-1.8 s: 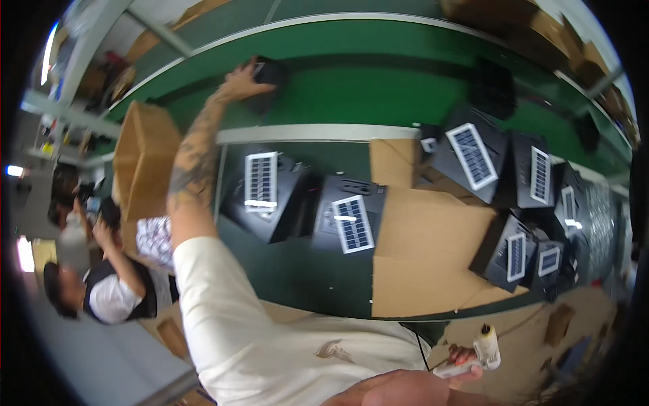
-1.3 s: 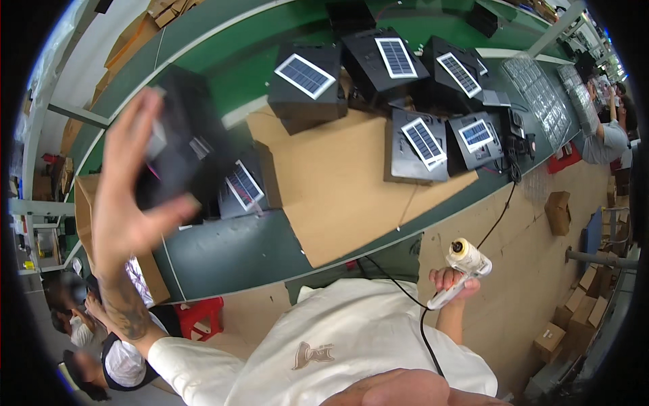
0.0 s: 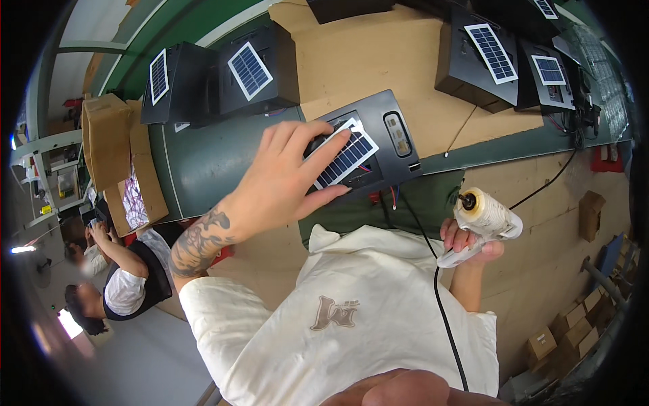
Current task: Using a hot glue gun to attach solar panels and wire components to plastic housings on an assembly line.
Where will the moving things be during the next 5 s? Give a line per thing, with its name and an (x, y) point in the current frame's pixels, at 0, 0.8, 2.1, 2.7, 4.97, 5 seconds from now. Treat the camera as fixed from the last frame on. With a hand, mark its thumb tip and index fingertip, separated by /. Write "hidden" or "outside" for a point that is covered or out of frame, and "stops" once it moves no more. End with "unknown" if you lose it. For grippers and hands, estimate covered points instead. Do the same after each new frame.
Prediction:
white hot glue gun: (487, 220) (480, 208) (440, 156) (444, 160) (457, 189) (455, 189)
small solar panel with wires: (342, 155) (334, 183) (318, 188) (319, 189) (327, 190) (327, 190)
left hand: (333, 192)/(352, 142) (308, 185)/(347, 174) (300, 161)/(311, 143) (301, 164)/(312, 144) (315, 158)/(320, 139) (316, 158)/(321, 139)
right hand: (490, 249)/(470, 245) (487, 238)/(462, 230) (463, 191)/(434, 176) (456, 197)/(436, 164) (449, 240)/(448, 187) (447, 240)/(445, 186)

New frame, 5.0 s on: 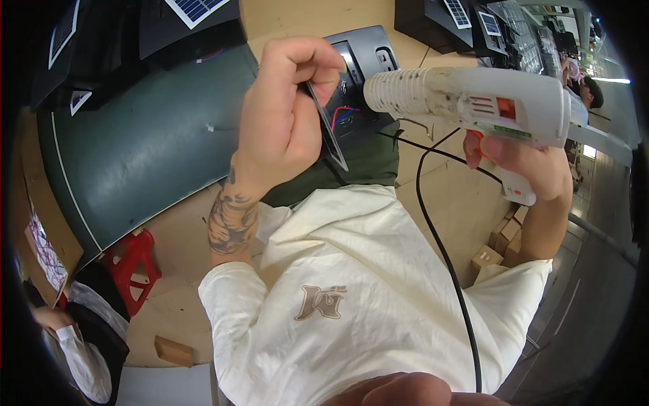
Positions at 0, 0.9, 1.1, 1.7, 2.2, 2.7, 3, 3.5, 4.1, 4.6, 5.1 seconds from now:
white hot glue gun: (483, 103) (482, 142) (468, 139) (455, 136) (471, 111) (465, 64) (447, 68) (486, 97) (473, 127) (463, 133) (465, 138)
black plastic housing: (355, 86) (355, 86) (355, 86) (355, 86) (355, 86) (355, 86) (355, 86) (355, 86) (355, 86) (343, 80) (336, 90)
small solar panel with wires: (327, 127) (342, 112) (340, 111) (316, 110) (340, 117) (349, 128) (350, 133) (329, 112) (318, 92) (305, 92) (301, 102)
left hand: (295, 91)/(326, 55) (325, 71)/(359, 55) (325, 72)/(355, 57) (290, 64)/(332, 59) (306, 74)/(355, 67) (315, 95)/(365, 91) (313, 87)/(364, 84) (305, 70)/(346, 63) (313, 155)/(334, 107) (310, 158)/(329, 94) (288, 166)/(331, 103)
right hand: (488, 149)/(466, 103) (501, 169)/(476, 152) (487, 164)/(462, 150) (472, 159)/(448, 139) (487, 147)/(470, 143) (469, 101)/(427, 52) (449, 110)/(401, 70) (491, 135)/(459, 99) (478, 168)/(454, 137) (469, 173)/(443, 147) (465, 181)/(447, 154)

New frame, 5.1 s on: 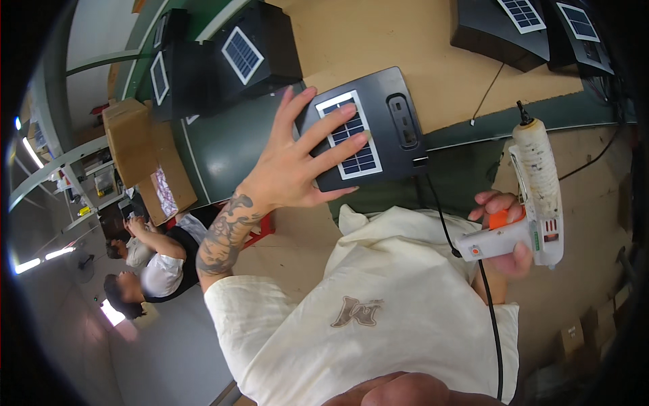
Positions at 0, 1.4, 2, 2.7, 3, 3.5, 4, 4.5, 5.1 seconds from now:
white hot glue gun: (535, 198) (547, 80) hidden hidden hidden hidden (481, 126) (471, 131) (467, 134)
black plastic housing: (363, 130) (415, 114) (424, 119) (431, 136) (428, 140) (394, 120) (398, 106) (395, 108) (393, 118)
left hand: (339, 186)/(364, 141) (349, 104)/(411, 94) (353, 109)/(414, 104) (362, 129)/(408, 119) (360, 131)/(406, 121) (330, 126)/(387, 109) (329, 121)/(381, 98) (325, 123)/(371, 101) (324, 126)/(369, 106)
right hand: (517, 253)/(506, 213) (537, 191)/(498, 117) unknown

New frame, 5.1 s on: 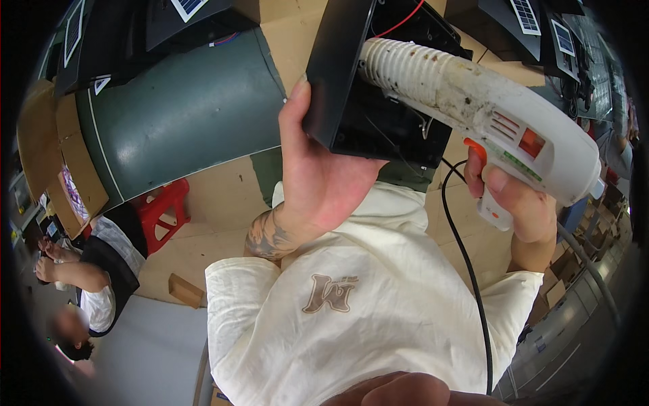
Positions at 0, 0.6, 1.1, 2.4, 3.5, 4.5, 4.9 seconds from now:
white hot glue gun: (487, 114) (490, 118) (488, 135) (475, 107) (474, 136) (500, 162) (497, 152)
left hand: (296, 83)/(358, 63) (297, 84)/(364, 62) (304, 90)/(370, 70) unknown
right hand: (489, 182)/(477, 136) (492, 188)/(484, 116) (497, 194)/(481, 123) (489, 150)/(458, 133) (484, 174)/(457, 155) (502, 202)/(485, 179) (501, 195)/(483, 177)

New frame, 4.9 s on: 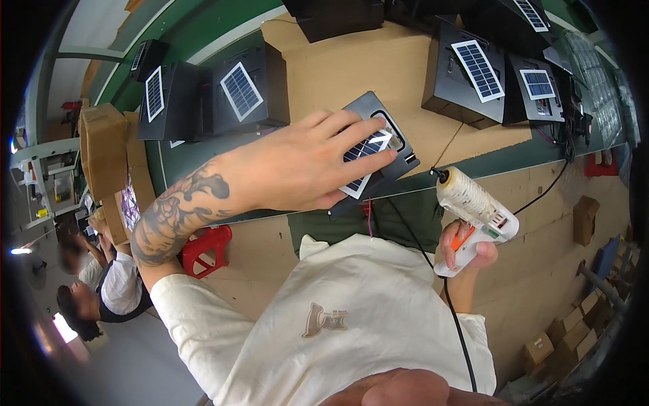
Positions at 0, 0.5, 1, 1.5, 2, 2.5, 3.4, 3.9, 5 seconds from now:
white hot glue gun: (477, 211) (475, 212) (454, 211) (436, 192) (443, 209) (454, 224) (453, 184) (457, 191) (454, 204)
small solar panel with wires: (363, 162) (320, 174) (308, 167) (321, 147) (319, 148) (328, 145) (316, 179) (322, 181) (335, 180)
left hand: (333, 193)/(389, 159) (318, 215)/(338, 147) (309, 209)/(295, 131) (323, 188)/(297, 121) (326, 186)/(293, 119) (340, 181)/(301, 124) (322, 218)/(290, 151) (327, 222)/(296, 156) (336, 217)/(311, 159)
right hand: (483, 249)/(462, 234) (492, 250)/(465, 234) (473, 250)/(443, 226) (449, 231)/(435, 188) (451, 252)/(446, 196) (453, 271)/(449, 216) (465, 234)/(459, 174) (461, 240)/(463, 180) (449, 253)/(445, 222)

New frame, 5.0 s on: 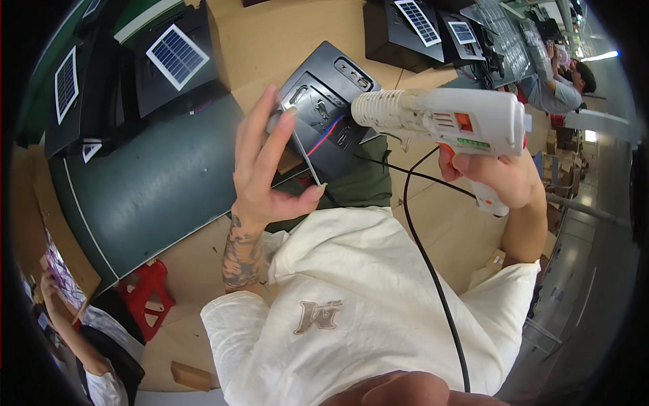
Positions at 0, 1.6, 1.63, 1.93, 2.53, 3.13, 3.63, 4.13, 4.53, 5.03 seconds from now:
white hot glue gun: (451, 120) (437, 137) (437, 136) (447, 145) (472, 120) (427, 109) (409, 93) (407, 97) (411, 100) (419, 129)
black plastic housing: (327, 110) (327, 110) (327, 110) (311, 113) (310, 75) (327, 84) (335, 84) (332, 97) (334, 96) (341, 88)
small solar panel with wires: (299, 142) (312, 119) (308, 120) (296, 128) hidden hidden hidden hidden hidden hidden
left hand: (322, 176)/(290, 109) (331, 175)/(323, 118) (331, 182)/(326, 124) (312, 189)/(325, 136) (239, 82)/(286, 66) (271, 94)/(315, 79) (275, 91)/(315, 80) (276, 93)/(316, 80) (275, 97)/(317, 78) (290, 101)/(323, 84)
right hand: (463, 162)/(445, 139) (458, 164)/(436, 161) (458, 164)/(436, 161) (464, 169)/(449, 167) (485, 150)/(474, 152) (448, 145)/(412, 114) (421, 133)/(394, 98) (424, 130)/(405, 108) (422, 140)/(406, 111) (415, 166)/(404, 124)

